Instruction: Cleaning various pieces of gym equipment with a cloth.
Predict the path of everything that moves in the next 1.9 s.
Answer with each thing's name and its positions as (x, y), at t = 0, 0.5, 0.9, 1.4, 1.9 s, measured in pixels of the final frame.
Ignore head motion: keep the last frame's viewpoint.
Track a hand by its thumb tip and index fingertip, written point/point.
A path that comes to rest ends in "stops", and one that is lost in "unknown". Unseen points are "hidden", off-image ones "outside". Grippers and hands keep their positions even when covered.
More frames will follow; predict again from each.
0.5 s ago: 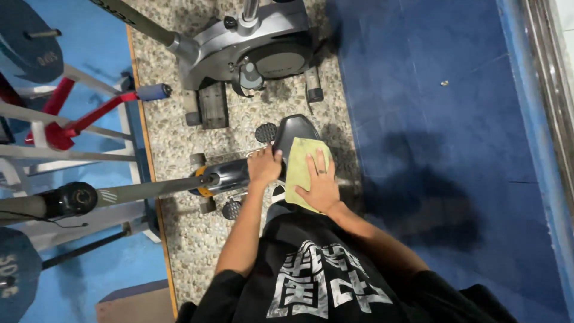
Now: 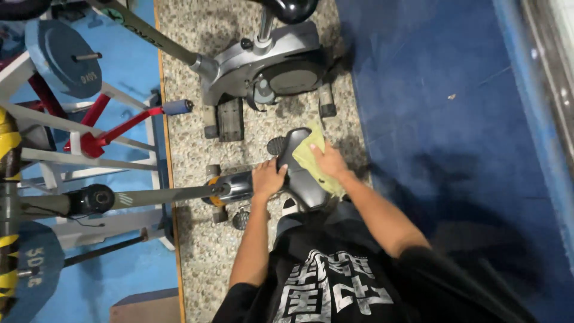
yellow-green cloth: (315, 162) (309, 160) (313, 138) (326, 158) (299, 165)
left hand: (286, 165)/(276, 160) (299, 144)/(278, 136) (322, 139)/(304, 136) (321, 156)/(319, 148) (299, 176)/(290, 167)
right hand: (309, 147)/(319, 142) (306, 157)/(310, 153) (318, 151)/(318, 134) (330, 149)/(331, 126) (301, 149)/(304, 135)

